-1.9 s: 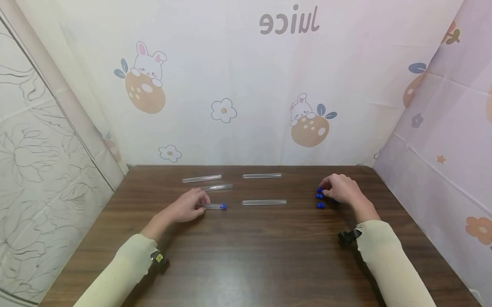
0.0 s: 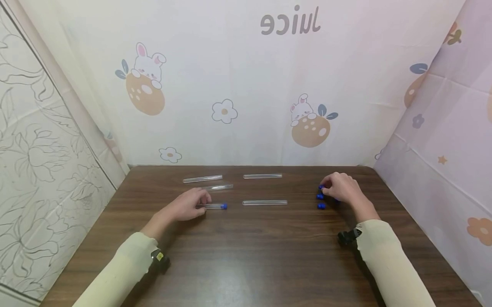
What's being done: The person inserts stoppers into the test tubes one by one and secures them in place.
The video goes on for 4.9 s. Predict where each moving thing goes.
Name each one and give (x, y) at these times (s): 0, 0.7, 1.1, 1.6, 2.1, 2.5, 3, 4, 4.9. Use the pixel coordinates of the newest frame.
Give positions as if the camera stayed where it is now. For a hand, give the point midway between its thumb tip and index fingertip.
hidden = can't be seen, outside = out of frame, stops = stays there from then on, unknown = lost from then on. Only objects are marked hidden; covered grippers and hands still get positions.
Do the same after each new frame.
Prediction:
blue stopper: (321, 188) (322, 175) (320, 175) (314, 174) (306, 173) (298, 172) (292, 172) stops
left hand: (213, 207) (214, 196) (216, 196) (225, 195) (234, 194) (244, 196) (251, 196) (261, 201) (267, 204)
right hand: (331, 189) (331, 178) (328, 178) (322, 177) (315, 175) (307, 175) (300, 174) (299, 176) (300, 178)

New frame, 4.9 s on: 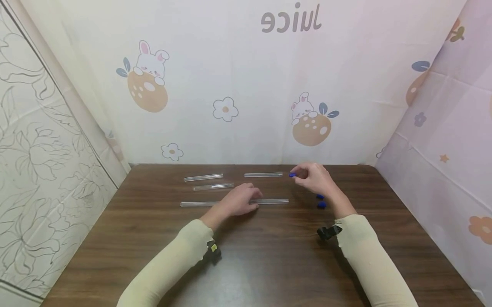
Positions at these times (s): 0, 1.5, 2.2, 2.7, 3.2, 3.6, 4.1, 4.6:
clear test tube: (267, 201) (263, 197) (252, 185) (245, 184) (238, 184) (234, 181) stops
left hand: (268, 203) (261, 199) (249, 187) (243, 187) (235, 186) (231, 183) stops

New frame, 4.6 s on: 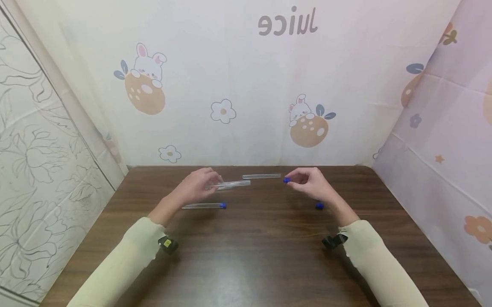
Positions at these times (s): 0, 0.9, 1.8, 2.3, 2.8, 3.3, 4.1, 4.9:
clear test tube: (231, 183) (240, 185) (249, 185) stops
blue stopper: (287, 180) (280, 183) (272, 183) (270, 185) (270, 184) (270, 182) (267, 183) (266, 186)
left hand: (226, 187) (235, 187) (244, 188) (245, 188) (247, 187) stops
right hand: (296, 183) (288, 185) (280, 186) (279, 187) (279, 185) (279, 184) (275, 184) (276, 189)

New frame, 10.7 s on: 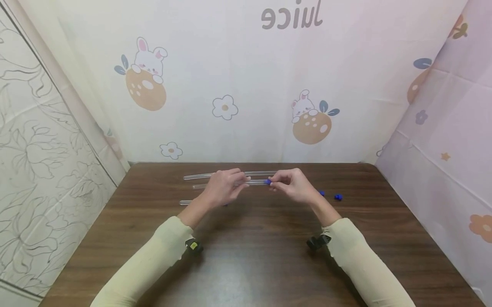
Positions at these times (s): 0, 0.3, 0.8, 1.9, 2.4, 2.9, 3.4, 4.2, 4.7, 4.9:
clear test tube: (250, 183) (250, 184) (249, 183) (248, 183) (245, 184) (241, 180) (221, 179) (211, 174) (207, 172) (207, 173)
blue stopper: (268, 182) (268, 184) (268, 182) (266, 182) (264, 184) (261, 180) (241, 177) (230, 173) (227, 170) (226, 172)
left hand: (256, 184) (256, 185) (255, 184) (255, 185) (253, 185) (247, 181) (226, 180) (215, 176) (213, 174) (211, 175)
right hand: (278, 185) (278, 187) (277, 185) (275, 184) (273, 186) (280, 181) (300, 179) (316, 173) (319, 175) (320, 175)

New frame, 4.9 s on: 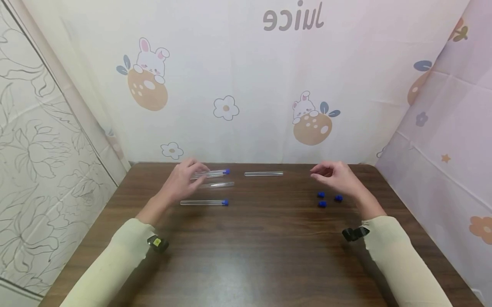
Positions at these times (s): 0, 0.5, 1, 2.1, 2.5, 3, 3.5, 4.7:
clear test tube: (208, 173) (206, 176) (206, 186) (207, 195) stops
blue stopper: (227, 172) (224, 175) (224, 185) (223, 195) stops
blue stopper: (321, 194) (321, 194) (321, 194) (321, 194) (321, 195) (321, 194) (321, 194) (317, 180)
left hand: (212, 175) (210, 180) (210, 188) (211, 197) (211, 197) (211, 197) (211, 197) (213, 184)
right hand: (321, 176) (322, 178) (324, 182) (329, 194) (330, 195) (331, 196) (330, 195) (326, 183)

